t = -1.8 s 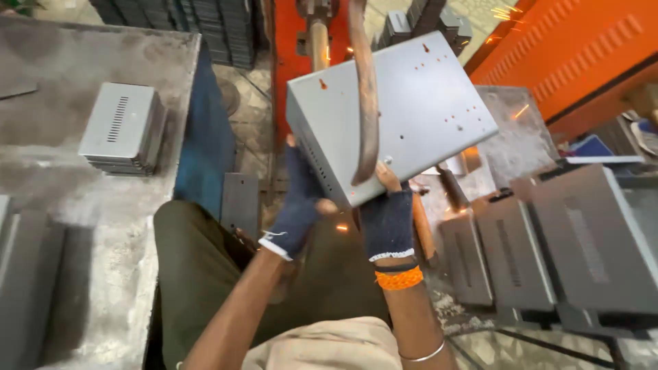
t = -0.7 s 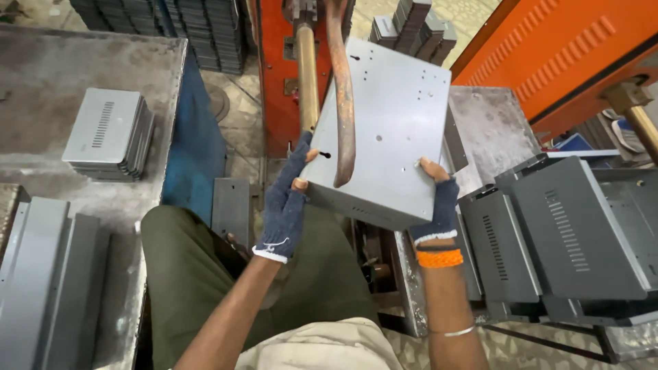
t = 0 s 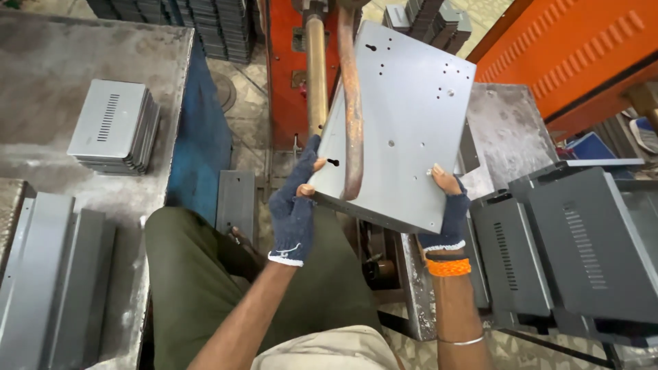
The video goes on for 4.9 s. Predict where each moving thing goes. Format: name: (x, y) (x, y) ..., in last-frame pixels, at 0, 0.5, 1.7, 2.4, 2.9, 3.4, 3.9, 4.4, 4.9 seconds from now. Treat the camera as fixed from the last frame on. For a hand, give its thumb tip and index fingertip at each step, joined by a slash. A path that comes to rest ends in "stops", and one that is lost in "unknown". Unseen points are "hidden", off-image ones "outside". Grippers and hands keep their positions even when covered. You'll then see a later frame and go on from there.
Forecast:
gray metal enclosure with vented ends: (396, 128) (398, 129) (361, 125) (327, 115) (364, 171) (345, 203) (342, 197) (328, 223) (320, 231)
ball-peen hammer with wooden handle: (424, 234) (424, 234) (424, 234) (424, 234) (424, 234) (419, 224) (415, 218) (402, 261) (372, 274)
left hand: (313, 174)/(328, 154) (331, 181)/(336, 157) (302, 204)/(278, 152) (260, 182)/(239, 144) (325, 198)/(302, 162) (335, 192)/(311, 160) (325, 200)/(299, 186) (321, 198)/(290, 204) (315, 198)/(286, 214)
right hand: (440, 179)/(423, 172) (459, 166)/(454, 154) (406, 164)/(394, 153) (378, 157)/(375, 145) (375, 202)/(367, 195) (365, 169)/(363, 172) (407, 219)/(426, 207) (400, 245)/(399, 243) (361, 244)/(361, 251)

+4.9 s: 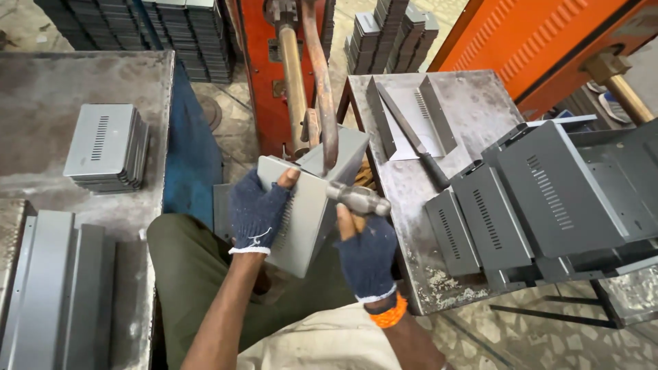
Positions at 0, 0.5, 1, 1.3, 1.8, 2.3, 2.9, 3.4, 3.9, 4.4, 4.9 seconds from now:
gray metal enclosure with vented ends: (311, 200) (312, 195) (312, 194) (316, 189) (303, 145) (294, 151) (320, 180) (343, 193) (376, 148) (387, 152) (387, 154)
ball-peen hammer with wooden handle: (358, 221) (366, 211) (357, 225) (366, 238) (389, 216) (374, 195) (415, 213) (419, 216) (425, 220) stops
left hand: (302, 169)/(278, 190) (303, 171)/(279, 194) (288, 178)/(279, 197) (273, 195)/(284, 223) (237, 178)/(260, 167) (238, 170)/(262, 166) (280, 181)/(283, 192) (311, 154)/(285, 144) (318, 169)/(304, 130) (323, 176)/(309, 131) (323, 176)/(308, 130)
right hand: (346, 199)/(348, 207) (351, 198)/(358, 204) (345, 214)/(347, 212) (354, 227)/(350, 212) (376, 222)/(388, 208) (354, 197)/(360, 200) (408, 216)/(413, 203) (387, 155)/(385, 145) (352, 118)/(367, 140) (363, 134)/(378, 145) (362, 121)/(381, 150)

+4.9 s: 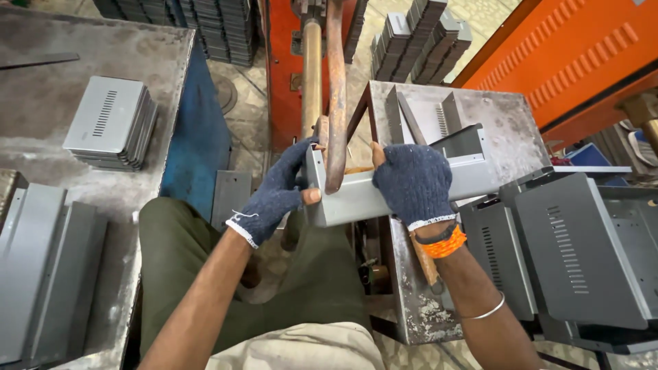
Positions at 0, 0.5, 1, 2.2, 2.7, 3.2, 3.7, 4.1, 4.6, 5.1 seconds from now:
gray metal enclosure with vented ends: (396, 183) (396, 183) (398, 181) (396, 175) (388, 204) (290, 223) (236, 154) (247, 137) stops
left hand: (324, 195)/(317, 143) (326, 198)/(318, 146) (325, 194)/(317, 145) (285, 141)/(331, 140) (250, 152)/(291, 147) (299, 190)/(283, 219) (298, 146)/(281, 142) (301, 134)/(288, 135) (312, 131)/(296, 140) (314, 138)/(298, 140)
right hand: (375, 144)/(390, 176) (374, 154)/(388, 174) (375, 152)/(388, 172) (372, 142)/(383, 161) (366, 167)/(379, 196) (432, 210)/(407, 184) (327, 187)/(341, 138) (330, 194)/(345, 153) (334, 183)/(351, 144) (332, 183)/(347, 145)

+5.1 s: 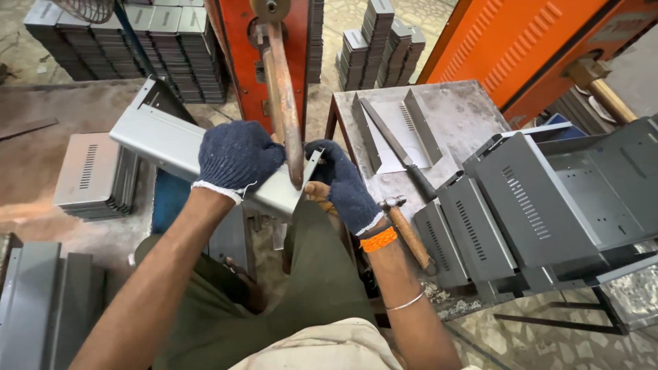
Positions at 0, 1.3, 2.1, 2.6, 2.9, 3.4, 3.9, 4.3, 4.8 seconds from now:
gray metal enclosure with vented ends: (214, 156) (213, 155) (214, 164) (216, 159) (222, 156) (216, 171) (397, 320) outside (642, 156)
left hand: (276, 147)/(263, 152) (279, 156)/(266, 158) (284, 164)/(273, 165) (285, 157)/(274, 152) (289, 161)/(278, 155) (284, 163)/(272, 168) outside (551, 339)/(600, 317) (497, 236)/(497, 194)
right hand: (298, 183)/(306, 147) (302, 191)/(312, 155) (304, 198)/(315, 164) (340, 154)/(314, 146) (346, 158)/(316, 152) (333, 165)/(311, 155) (603, 236)/(605, 249) outside outside

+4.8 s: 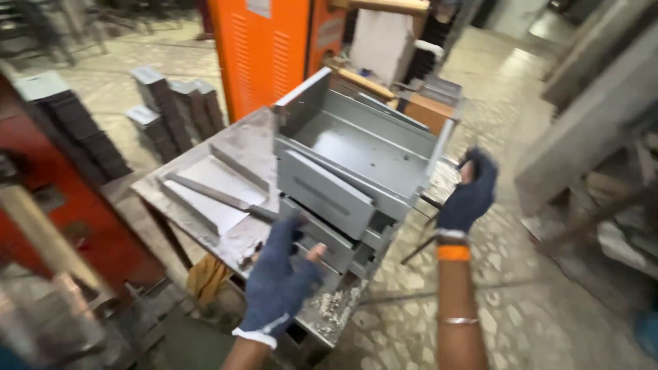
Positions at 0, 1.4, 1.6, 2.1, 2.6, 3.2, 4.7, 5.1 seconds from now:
gray metal enclosure with vented ends: (362, 139) (359, 119) (368, 117) (361, 100) (324, 67) (306, 54) hidden hidden
stack of gray metal enclosures: (339, 211) (337, 185) (345, 185) (335, 159) (306, 128) (300, 118) (279, 131) (279, 131)
left hand: (319, 255)/(301, 219) (326, 220)/(312, 224) (336, 222)/(320, 223) (328, 210)/(311, 217) (307, 212)/(296, 221) (297, 223)/(296, 227) outside outside
right hand: (459, 172)/(458, 160) (326, 251)/(374, 232) (336, 254)/(380, 238) (326, 219)/(369, 200) (302, 191)/(342, 170) (298, 188)/(334, 168) outside outside

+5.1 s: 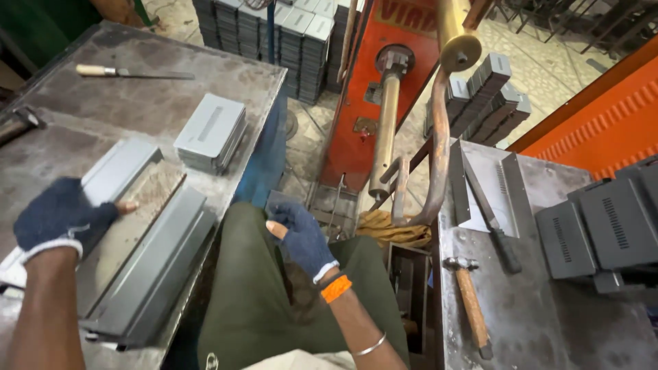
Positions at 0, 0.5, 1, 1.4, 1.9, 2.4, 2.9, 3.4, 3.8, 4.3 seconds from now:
gray bent metal panel with keyholes: (87, 200) (209, 163) (315, 173) (318, 184) (320, 180) (322, 148) (652, 212) (467, 227) (448, 237) (453, 233)
small gray vented metal plate: (210, 124) (210, 124) (209, 122) (209, 125) (223, 116) (225, 203) (297, 236) (336, 233) (361, 242) (369, 231)
left hand: (135, 211)/(81, 207) (207, 196)/(240, 158) (237, 136)/(234, 129) (241, 141)/(220, 130) (214, 112)/(196, 100) (218, 202)/(257, 201) (303, 236)/(326, 236) (327, 235)/(349, 240) (347, 228)/(365, 246) (361, 211)/(373, 224)
right hand: (274, 228)/(273, 210) (244, 204)/(243, 148) (303, 204)/(336, 184) (314, 218)/(337, 202) (317, 213)/(341, 199) (305, 205)/(359, 188) (621, 292)/outside (461, 278)/(453, 252) (408, 300)/(413, 286) (426, 293)/(416, 279)

